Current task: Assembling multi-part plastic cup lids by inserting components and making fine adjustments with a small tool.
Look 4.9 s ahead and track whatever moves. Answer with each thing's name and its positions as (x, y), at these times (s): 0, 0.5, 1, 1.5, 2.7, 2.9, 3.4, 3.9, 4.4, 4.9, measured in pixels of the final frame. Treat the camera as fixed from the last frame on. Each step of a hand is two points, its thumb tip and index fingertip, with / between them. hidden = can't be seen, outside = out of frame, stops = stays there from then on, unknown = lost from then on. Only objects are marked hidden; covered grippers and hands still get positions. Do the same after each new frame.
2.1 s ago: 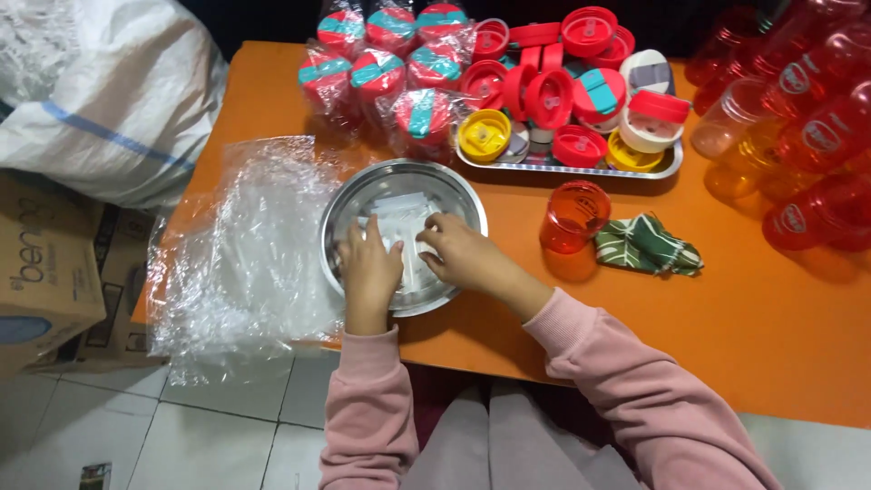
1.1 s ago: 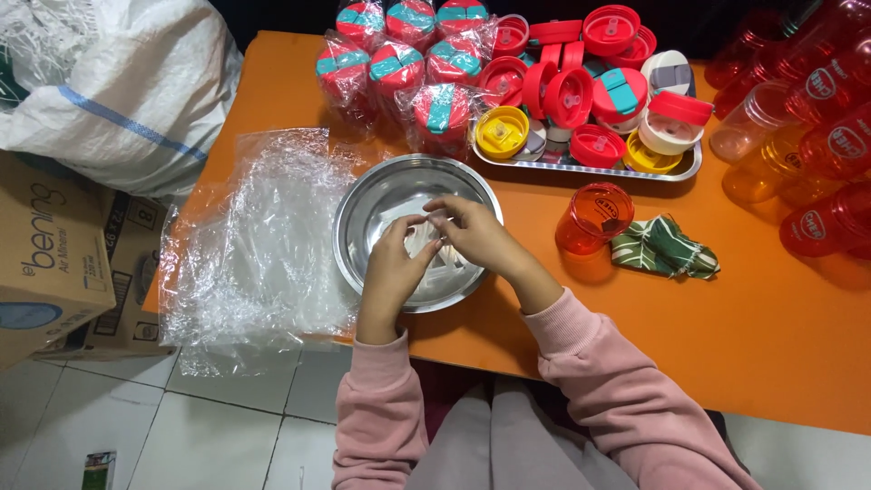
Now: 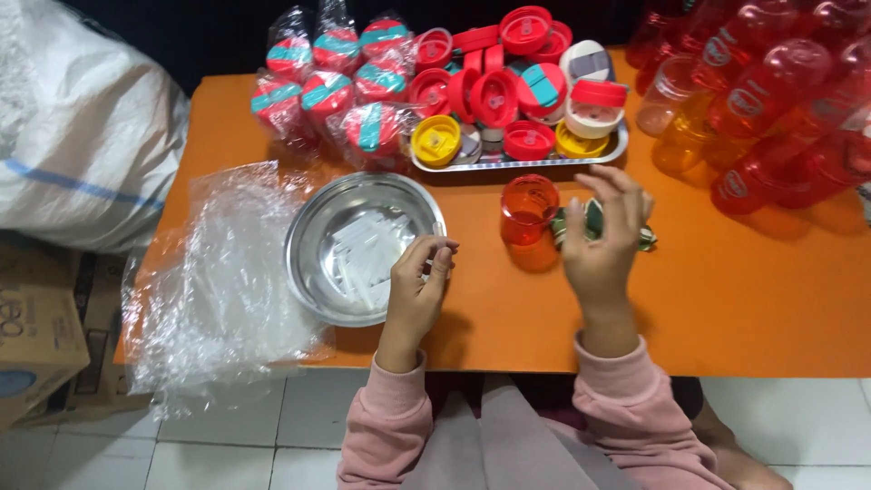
short translucent plastic straw: (438, 245) (486, 184) (488, 176) (518, 204) (527, 192) (523, 202) (528, 199) (525, 206) (490, 207) (505, 201)
green patterned cloth: (603, 226) (574, 230) (582, 162) (545, 191) (532, 198) (543, 195) (532, 195) (554, 193) (538, 225) (510, 218)
left hand: (446, 245)/(459, 247) (485, 185)/(504, 193) (479, 189)/(498, 169) (504, 218)/(523, 213) (513, 213)/(515, 197) (523, 214)/(524, 197) (512, 217)/(511, 203) (518, 215)/(519, 200) (498, 213)/(502, 192) (489, 211)/(505, 218)
right hand: (575, 198)/(577, 179) (553, 247)/(562, 210) (589, 167)/(587, 145) (541, 188)/(524, 176) (521, 210)/(511, 198) (540, 199)/(530, 189) (525, 209)/(512, 199) (543, 196)/(535, 182) (517, 217)/(518, 215) (507, 225)/(516, 225)

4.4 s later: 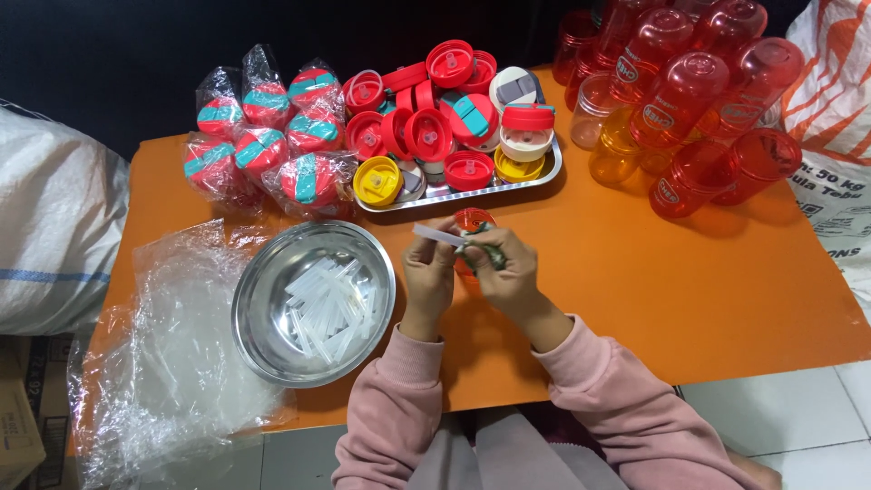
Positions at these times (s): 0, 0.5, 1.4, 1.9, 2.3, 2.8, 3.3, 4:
short translucent plastic straw: (440, 235) (454, 227) (470, 246) (479, 258) (481, 247) (482, 232) (477, 224) (474, 232)
green patterned cloth: (487, 250) (460, 245) (474, 238) (520, 252) (496, 239) (535, 233) (466, 236) (520, 214)
left hand: (448, 240)/(452, 218) (441, 238)/(460, 242) (446, 258)/(462, 254) (452, 257)/(480, 271) (454, 256)/(478, 256) (460, 251)/(476, 245) (454, 249)/(459, 232) (447, 252)/(459, 236)
right hand: (464, 245)/(467, 242) (458, 252)/(465, 253) (453, 248)/(470, 222) (510, 242)/(506, 238) (473, 249)/(498, 207) (514, 234)/(548, 207) (469, 241)/(460, 231) (526, 201)/(515, 196)

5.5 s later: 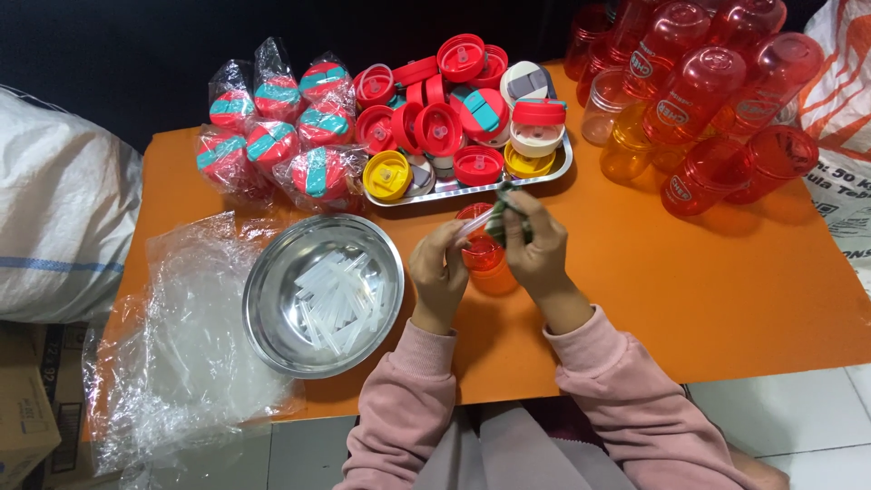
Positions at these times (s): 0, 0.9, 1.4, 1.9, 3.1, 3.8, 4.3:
short translucent plastic straw: (475, 226) (487, 214) (498, 219) (488, 219) (509, 271) stops
green patterned cloth: (505, 218) (481, 233) (490, 234) (536, 214) (566, 245) stops
red cup lid with teal flap: (478, 166) (478, 166) (478, 166) (478, 166) (478, 166) (478, 157) (458, 162)
left hand: (459, 234)/(463, 225) (463, 241)/(470, 229) (464, 233)/(476, 221) (467, 233)/(471, 224) (451, 189)/(456, 190) (434, 182)/(454, 173) (443, 213)/(407, 155)
right hand: (505, 210)/(500, 193) (479, 240)/(469, 220) (484, 230)/(480, 214) (522, 210)/(519, 198) (515, 190)/(515, 188) (487, 175)/(480, 173) (477, 197)/(466, 201)

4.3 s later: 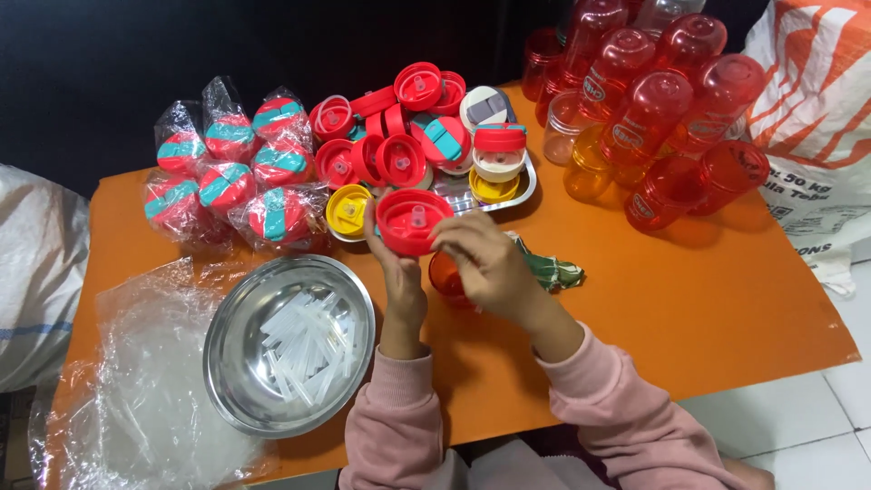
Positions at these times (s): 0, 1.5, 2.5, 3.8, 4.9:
green patterned cloth: (544, 269) (472, 248) (476, 261) (512, 256) (454, 259)
red cup lid with teal flap: (414, 222) (387, 265) (426, 283) (413, 287) (421, 285)
left hand: (407, 264)/(366, 200) (349, 251)/(379, 220) (364, 259)/(426, 232) (378, 260)/(433, 233) (379, 255)/(433, 234)
right hand: (442, 243)/(431, 248) (450, 252)/(450, 210) (453, 263)/(443, 246) (444, 259)/(438, 256) (444, 257)/(441, 259)

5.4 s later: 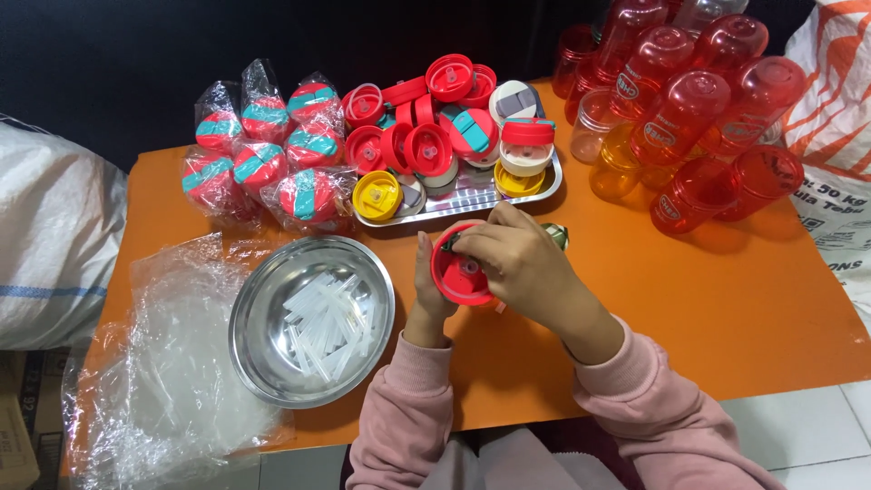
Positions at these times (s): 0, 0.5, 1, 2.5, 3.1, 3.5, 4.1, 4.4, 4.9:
green patterned cloth: (531, 238) (512, 236) (500, 237) (490, 228) (528, 254) (443, 281) (459, 267) stops
red cup lid with teal flap: (468, 263) (471, 267) (469, 257) (440, 238) (429, 246) (423, 249) (438, 229) (417, 240) (430, 230)
left hand: (416, 238)/(476, 222) (413, 235)/(487, 252) (416, 232)/(483, 239) (377, 226)/(430, 217) (360, 240)/(404, 211) (354, 233)/(413, 219) (369, 236)/(411, 207) (356, 243)/(394, 205) (381, 238)/(406, 194)
right hand: (467, 247)/(458, 252) (477, 255)/(459, 239) (471, 260)/(455, 246) (509, 217)/(481, 218) (472, 271)/(450, 274) (445, 294)/(439, 285) (456, 266)/(447, 260) (470, 265)/(444, 258) (461, 270)/(448, 256)

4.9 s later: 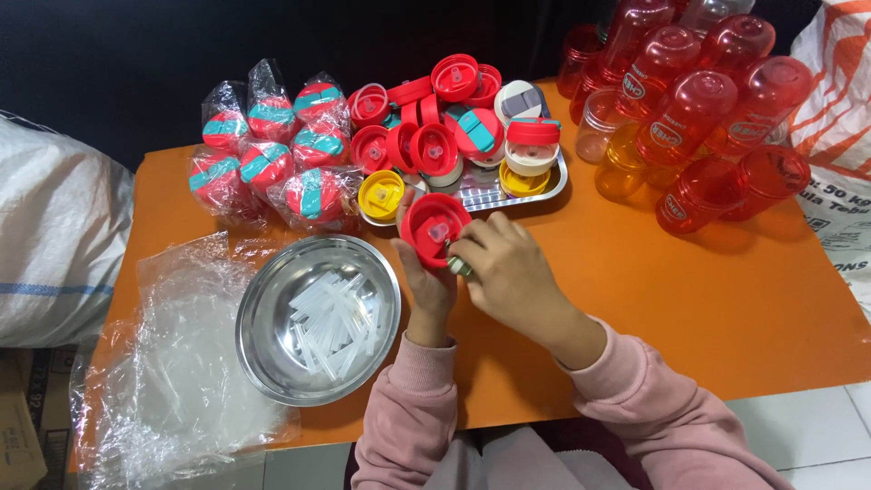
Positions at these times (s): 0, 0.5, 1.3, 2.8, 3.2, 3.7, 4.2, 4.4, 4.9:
green patterned cloth: (461, 265) (465, 263) (459, 265) (446, 282) (452, 281) (455, 277) (458, 275) stops
left hand: (388, 236)/(413, 193) (391, 233)/(423, 200) (377, 243)/(418, 205) (380, 236)/(417, 206) (367, 243)/(416, 210) (367, 242)/(408, 204) (375, 241)/(408, 198) (379, 245)/(410, 202) (375, 236)/(413, 198)
right hand: (467, 269)/(454, 255) (482, 267)/(460, 261) (477, 263)/(452, 269) (449, 285)/(429, 270) (439, 279)/(431, 271) (448, 281)/(438, 269) (462, 286)/(443, 271) (465, 274)/(443, 265) (470, 275)/(446, 265)

